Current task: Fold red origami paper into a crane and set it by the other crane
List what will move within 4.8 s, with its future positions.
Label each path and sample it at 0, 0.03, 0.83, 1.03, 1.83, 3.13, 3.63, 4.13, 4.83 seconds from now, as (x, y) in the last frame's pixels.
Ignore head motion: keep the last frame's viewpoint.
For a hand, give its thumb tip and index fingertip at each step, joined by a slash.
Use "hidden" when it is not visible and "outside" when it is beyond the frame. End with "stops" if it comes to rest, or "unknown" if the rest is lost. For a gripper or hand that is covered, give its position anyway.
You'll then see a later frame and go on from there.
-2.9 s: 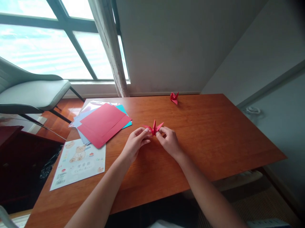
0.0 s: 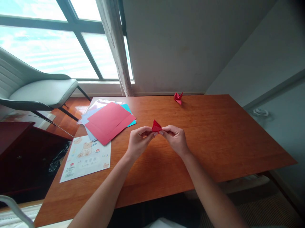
red origami crane: (156, 127) (156, 127) (156, 124) (156, 123) (142, 121) (156, 128) (157, 131) (152, 127) (157, 126)
left hand: (159, 135)/(156, 133) (159, 135)/(156, 133) (158, 132)/(158, 131) (157, 131)/(157, 131) (142, 125)/(136, 121) (151, 128)/(151, 125) (158, 133)/(155, 132) (154, 129)/(148, 130) (158, 132)/(154, 131)

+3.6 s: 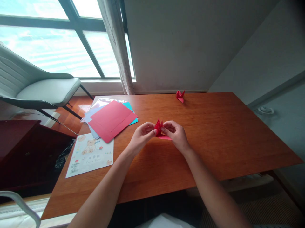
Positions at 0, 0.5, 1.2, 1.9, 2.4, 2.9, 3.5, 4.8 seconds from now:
red origami crane: (159, 129) (154, 125) (159, 124) (158, 128) (158, 127) (160, 128) (158, 130) (162, 126)
left hand: (159, 131)/(157, 130) (155, 127)/(150, 128) (159, 130)/(155, 129) (157, 132)/(159, 130) (157, 132)/(159, 129) (159, 129)/(160, 132) (155, 125)/(159, 131) (155, 127)/(154, 129)
right hand: (161, 128)/(162, 127) (158, 132)/(156, 130) (159, 131)/(159, 128) (158, 131)/(159, 126) (164, 127)/(166, 129) (158, 131)/(160, 128) (163, 128)/(158, 130) (170, 122)/(168, 123)

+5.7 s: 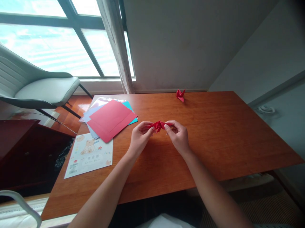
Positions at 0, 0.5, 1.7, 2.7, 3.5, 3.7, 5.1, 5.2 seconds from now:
right hand: (165, 126)/(165, 125) (164, 128)/(161, 128) (155, 136)/(157, 124) (160, 130)/(160, 127) (159, 132)/(159, 133) (158, 132)/(159, 134) (167, 124)/(164, 128) (165, 127)/(161, 128)

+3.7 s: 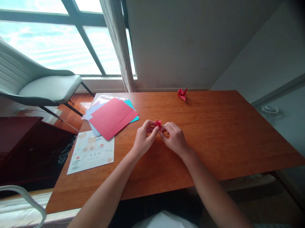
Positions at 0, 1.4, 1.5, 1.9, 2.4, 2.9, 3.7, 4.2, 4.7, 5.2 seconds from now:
red origami crane: (158, 124) (161, 123) (161, 124) (161, 125) (164, 122) (162, 124) (160, 124) (161, 125) (164, 131) (163, 130)
left hand: (160, 128)/(158, 128) (156, 125)/(154, 125) (159, 128)/(158, 127) (159, 129)/(159, 126) (161, 130)/(160, 127) (163, 131)/(162, 127) (161, 128)/(157, 124) (162, 130)/(159, 128) (164, 134)/(163, 136) (163, 135)/(163, 138)
right hand: (159, 131)/(160, 133) (168, 123)/(165, 126) (166, 125)/(163, 127) (162, 132)/(158, 126) (165, 126)/(162, 126) (163, 126)/(162, 124) (161, 130)/(159, 127) (159, 130)/(160, 130) (163, 127)/(163, 127) (166, 125)/(163, 124)

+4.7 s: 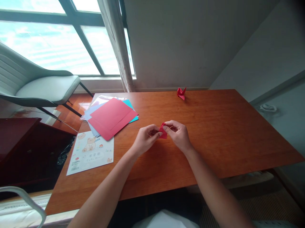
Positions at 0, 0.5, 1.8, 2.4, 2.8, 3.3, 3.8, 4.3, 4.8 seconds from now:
red origami crane: (163, 131) (162, 130) (158, 127) (158, 127) (159, 126) (163, 127) (163, 124) (161, 124) (159, 123)
left hand: (164, 133)/(162, 135) (162, 134)/(162, 137) (157, 126)/(159, 127) (159, 128)/(158, 125) (160, 130)/(159, 131) (160, 128)/(160, 131) (157, 126)/(158, 129) (153, 124)/(154, 128) (148, 119)/(149, 125)
right hand: (162, 127)/(162, 126) (165, 125)/(162, 124) (162, 128)/(158, 121) (163, 128)/(159, 128) (163, 127)/(162, 125) (164, 124)/(162, 126) (171, 120)/(170, 123) (171, 120)/(170, 123) (170, 119)/(168, 120)

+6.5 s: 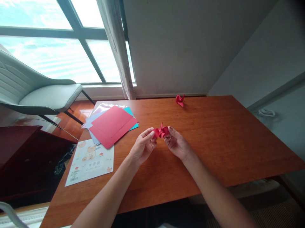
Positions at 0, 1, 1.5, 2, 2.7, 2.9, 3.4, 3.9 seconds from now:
red origami crane: (162, 132) (160, 132) (154, 131) (152, 132) (160, 142) (160, 145) (164, 131) (162, 132)
left hand: (155, 133)/(154, 131) (153, 130)/(153, 129) (145, 128)/(143, 126) (143, 127)/(141, 125) (154, 133)/(155, 132) (155, 134)/(156, 132) (151, 130)/(151, 130) (159, 135)/(158, 135)
right hand: (169, 129)/(169, 128) (168, 130)/(170, 127) (165, 132)/(168, 129) (163, 134)/(164, 131) (170, 129)/(163, 134) (164, 141)/(162, 140) (168, 129)/(168, 128) (166, 130)/(165, 130)

